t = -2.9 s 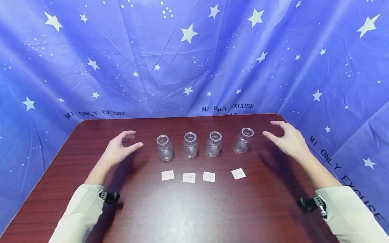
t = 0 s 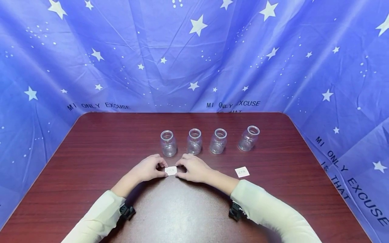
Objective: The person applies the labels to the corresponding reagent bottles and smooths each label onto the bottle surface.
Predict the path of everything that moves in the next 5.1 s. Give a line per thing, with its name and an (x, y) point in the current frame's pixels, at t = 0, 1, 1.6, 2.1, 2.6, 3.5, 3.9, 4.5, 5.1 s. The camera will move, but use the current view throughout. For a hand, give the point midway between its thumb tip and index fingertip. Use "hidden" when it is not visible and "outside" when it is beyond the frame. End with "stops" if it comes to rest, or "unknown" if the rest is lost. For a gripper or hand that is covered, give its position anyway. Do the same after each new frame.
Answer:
white adhesive label: (171, 171) (174, 167) (177, 166) (179, 163) (180, 164) (183, 166) stops
left hand: (168, 173) (169, 170) (172, 171) (174, 169) (178, 169) (185, 168) stops
right hand: (178, 171) (181, 170) (184, 168) (186, 166) (185, 166) (186, 168) (187, 167) stops

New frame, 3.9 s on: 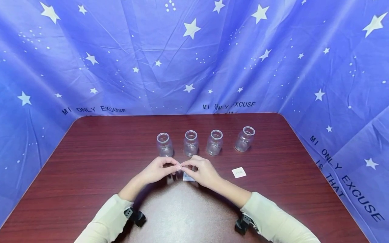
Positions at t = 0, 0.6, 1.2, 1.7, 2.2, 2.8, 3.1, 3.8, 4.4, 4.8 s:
white adhesive label: (181, 167) (181, 167) (181, 166) (182, 165) (185, 160) (194, 160) (194, 160) (194, 160) (189, 163) (186, 165)
white label backing paper: hidden hidden hidden hidden (178, 164) (170, 170) (168, 172) stops
left hand: (182, 169) (183, 169) (183, 168) (179, 170) (175, 170) (166, 175) (162, 177) (162, 177) (176, 171) (183, 169)
right hand: (183, 169) (184, 169) (186, 168) (189, 166) (194, 161) (203, 160) (204, 160) (203, 161) (197, 163) (194, 166)

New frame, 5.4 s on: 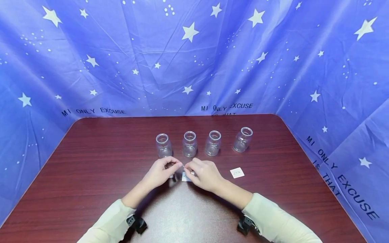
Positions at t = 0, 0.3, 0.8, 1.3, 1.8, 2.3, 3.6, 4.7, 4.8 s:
white adhesive label: (184, 166) (184, 164) (184, 164) (180, 164) (170, 160) (165, 157) (163, 154) stops
left hand: (183, 166) (183, 166) (180, 166) (177, 166) (166, 163) (161, 160) (158, 155) (159, 151) (160, 151)
right hand: (188, 170) (188, 172) (189, 170) (189, 165) (179, 161) (173, 158) (171, 154) (170, 148) (170, 148)

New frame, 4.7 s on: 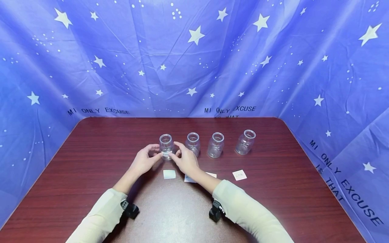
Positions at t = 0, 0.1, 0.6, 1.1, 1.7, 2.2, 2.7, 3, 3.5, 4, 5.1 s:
white adhesive label: (189, 179) (189, 179) (189, 179) (189, 179) (189, 179) (189, 179) (189, 179) (189, 179) (190, 177) (190, 177) (192, 172)
left hand: (163, 151) (163, 151) (161, 150) (162, 152) (161, 153) (163, 159) (180, 170) (186, 175) (188, 179) (188, 179) (187, 173)
right hand: (173, 148) (174, 148) (174, 149) (175, 149) (175, 152) (181, 160) (191, 170) (195, 175) (197, 179) (195, 180) (196, 176)

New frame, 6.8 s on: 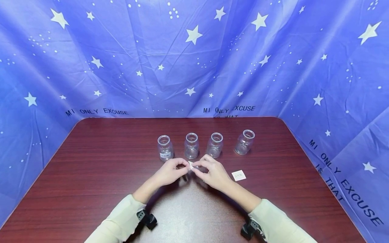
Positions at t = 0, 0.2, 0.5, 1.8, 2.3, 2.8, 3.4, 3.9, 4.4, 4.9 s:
white adhesive label: (192, 166) (191, 166) (192, 166) (200, 160) (202, 160) (201, 161) (201, 162) (200, 163) (196, 165) (194, 162)
white label backing paper: hidden hidden hidden (192, 165) (191, 170) (190, 174) stops
left hand: (192, 170) (194, 169) (194, 170) (188, 173) (188, 175) (185, 181) (185, 181) (189, 174) (194, 169) (195, 164)
right hand: (195, 169) (195, 169) (196, 169) (209, 160) (211, 160) (211, 161) (210, 162) (209, 163) (204, 166) (199, 168)

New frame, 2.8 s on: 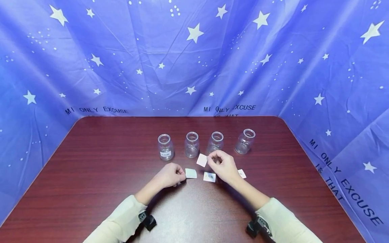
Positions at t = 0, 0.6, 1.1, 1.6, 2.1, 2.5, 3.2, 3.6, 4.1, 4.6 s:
white adhesive label: (202, 160) (201, 161) (200, 162) (196, 164) (195, 161) (196, 160) (195, 161) stops
left hand: (185, 180) (186, 180) (190, 173) (195, 168) (195, 163) (195, 163) (193, 163) stops
right hand: (212, 160) (211, 161) (209, 163) (205, 165) (200, 168) (199, 169) (201, 168) (204, 161) stops

